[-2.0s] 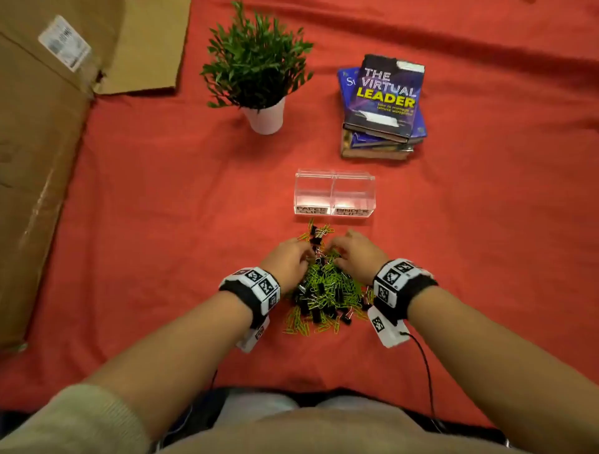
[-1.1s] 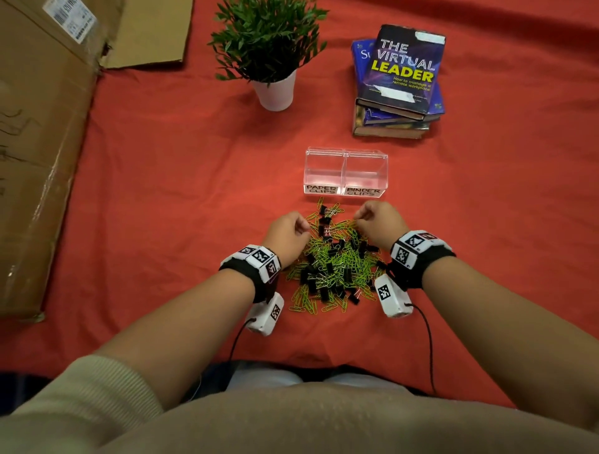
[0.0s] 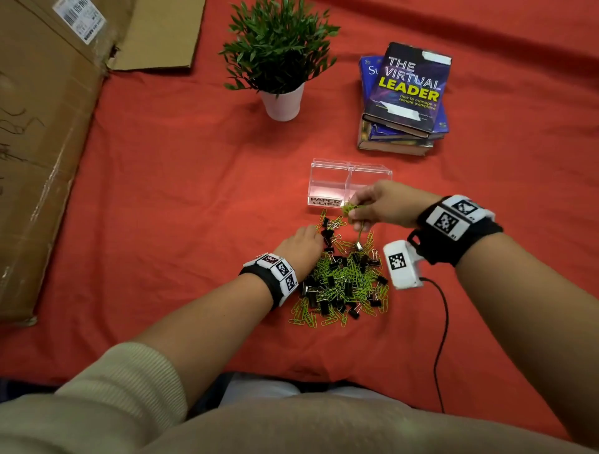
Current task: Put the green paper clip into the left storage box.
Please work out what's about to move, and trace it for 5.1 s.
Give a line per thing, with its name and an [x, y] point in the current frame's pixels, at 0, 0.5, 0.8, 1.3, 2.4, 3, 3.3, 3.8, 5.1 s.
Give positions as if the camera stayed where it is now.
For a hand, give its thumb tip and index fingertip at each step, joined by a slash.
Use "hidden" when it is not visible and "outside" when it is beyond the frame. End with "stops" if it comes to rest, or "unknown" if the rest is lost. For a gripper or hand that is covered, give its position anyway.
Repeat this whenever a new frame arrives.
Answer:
bunch of green paper clips: [349, 209] [324, 192] hidden hidden hidden hidden hidden hidden hidden
bunch of green paper clips: hidden [318, 220] [330, 175] [326, 191] hidden hidden hidden hidden hidden
left hand: [307, 248]/[316, 240] [311, 221]/[314, 222] [322, 171]/[325, 171] [316, 228]/[319, 221] [310, 251]/[316, 249] [310, 236]/[313, 239] [325, 179]/[324, 182] [314, 214]/[315, 213] [305, 253]/[312, 250]
right hand: [350, 215]/[348, 219] [339, 184]/[328, 180] [338, 229]/[327, 220] [356, 236]/[358, 237] [350, 249]/[344, 247] [340, 181]/[342, 183] [338, 225]/[341, 234] [343, 235]/[346, 243] [352, 270]/[353, 268]

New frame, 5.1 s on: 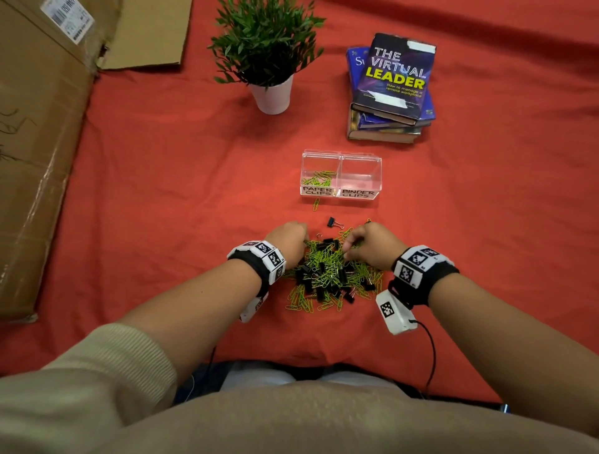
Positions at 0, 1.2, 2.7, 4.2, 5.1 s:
left hand: [300, 241]/[306, 238] [319, 182]/[320, 169] [287, 268]/[289, 261] [300, 187]/[305, 185] [286, 233]/[299, 229]
right hand: [345, 256]/[346, 253] [318, 243]/[317, 240] [328, 255]/[323, 251] [326, 230]/[321, 216] [317, 244]/[311, 237]

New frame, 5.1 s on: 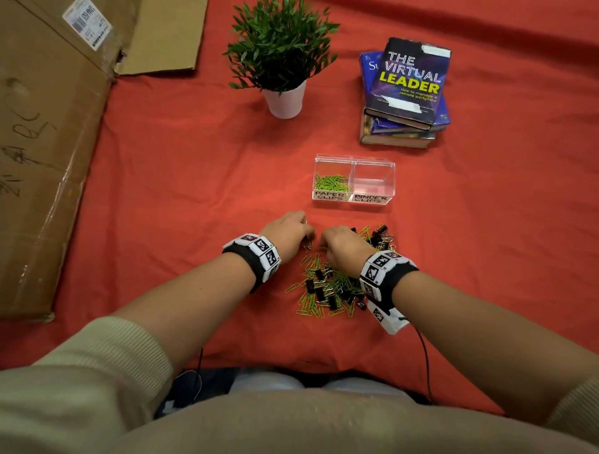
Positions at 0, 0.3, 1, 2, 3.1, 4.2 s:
black binder clip: [306, 242] [304, 236] [296, 226] stops
left hand: [298, 237]/[311, 233] [300, 239]/[302, 235] [280, 224]/[290, 219] [278, 239]/[282, 240] [285, 253]/[296, 257] [315, 269]/[313, 252]
right hand: [329, 249]/[322, 242] [338, 222]/[331, 229] [317, 239]/[319, 236] [313, 235]/[313, 238] [318, 265]/[321, 262] [344, 180]/[333, 175]

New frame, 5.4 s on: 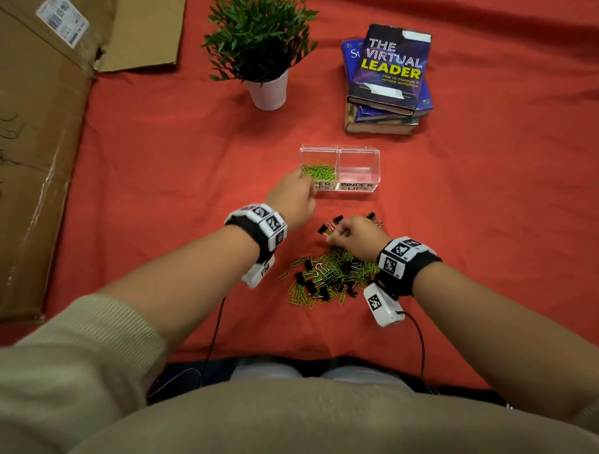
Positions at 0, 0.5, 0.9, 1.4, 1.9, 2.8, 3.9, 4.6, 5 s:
left hand: [311, 195]/[312, 193] [296, 261]/[294, 254] [286, 251]/[297, 242] [296, 263]/[294, 260] [290, 260]/[287, 261] [284, 278]/[282, 277] [295, 249]/[289, 246] [304, 286]/[293, 276] [299, 270]/[294, 270]
right hand: [327, 239]/[337, 243] [320, 236]/[332, 243] [328, 237]/[326, 229] [318, 258]/[311, 252] [318, 243]/[315, 237] [326, 249]/[332, 254] [323, 268]/[327, 248] [321, 277]/[325, 267] [322, 224]/[332, 234]

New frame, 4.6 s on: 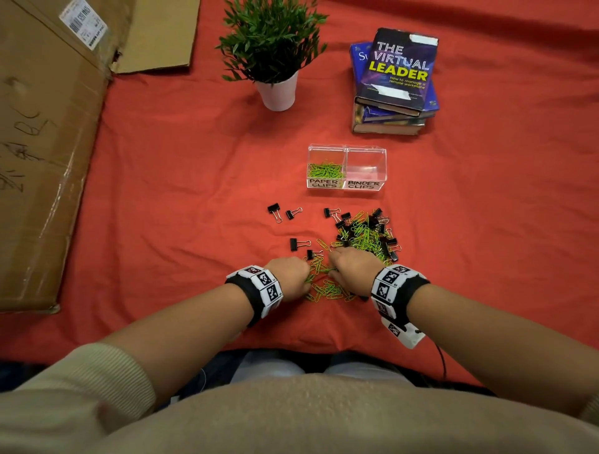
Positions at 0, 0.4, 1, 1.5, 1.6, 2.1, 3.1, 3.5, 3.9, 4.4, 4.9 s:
bunch of green paper clips: hidden [334, 220] [324, 164] hidden hidden hidden hidden hidden hidden hidden hidden
bunch of green paper clips: hidden [309, 265] [313, 185] [339, 169] hidden hidden hidden hidden hidden hidden hidden
black binder clip: [311, 255] [311, 255] [311, 255] [311, 255] [311, 255] [305, 243] stops
black binder clip: hidden hidden [327, 253] [327, 253] [327, 254] [340, 223] [333, 220] stops
left hand: [311, 282]/[299, 272] [306, 266]/[301, 266] [311, 189]/[307, 191] [325, 163]/[329, 159] [325, 169]/[332, 162] [301, 242]/[300, 236] [308, 262]/[311, 259] [294, 243]/[307, 245] [317, 257]/[299, 258] [304, 261]/[301, 260] [309, 254]/[314, 254]
right hand: [328, 272]/[332, 263] [330, 220]/[339, 230] [331, 167]/[326, 161] [333, 252]/[327, 243] [330, 260]/[323, 247] [341, 228]/[339, 221] [327, 263]/[327, 260] [325, 269]/[321, 268] [330, 271]/[330, 272] [326, 295]/[327, 280] [337, 248]/[335, 250]

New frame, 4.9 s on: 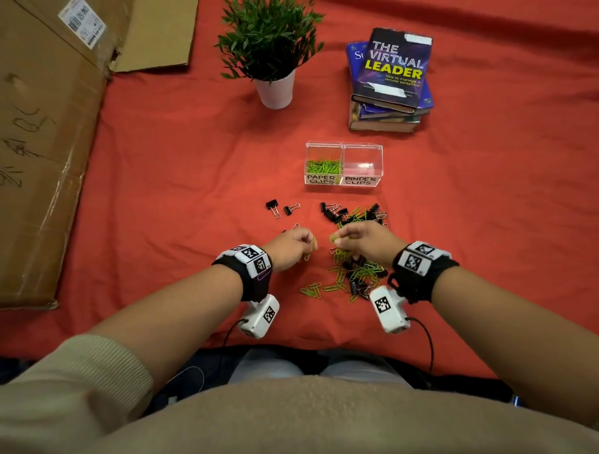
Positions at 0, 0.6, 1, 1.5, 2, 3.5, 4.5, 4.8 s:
bunch of green paper clips: [334, 238] hidden hidden hidden [336, 145] hidden hidden hidden
bunch of green paper clips: [308, 254] [315, 266] [314, 262] [312, 257] [311, 252] hidden hidden hidden
bunch of green paper clips: hidden hidden hidden hidden hidden hidden [359, 235] [364, 213]
left hand: [308, 249]/[312, 248] [321, 251]/[314, 264] [321, 286]/[321, 263] [312, 280]/[312, 272] [309, 253]/[306, 253] [325, 239]/[332, 229] [320, 236]/[322, 231] [318, 228]/[318, 227]
right hand: [334, 242]/[333, 244] [332, 261]/[335, 262] [342, 281]/[338, 265] [339, 270]/[344, 270] [329, 152]/[335, 153] [387, 244]/[382, 235] [359, 235]/[360, 234] [364, 220]/[364, 220]

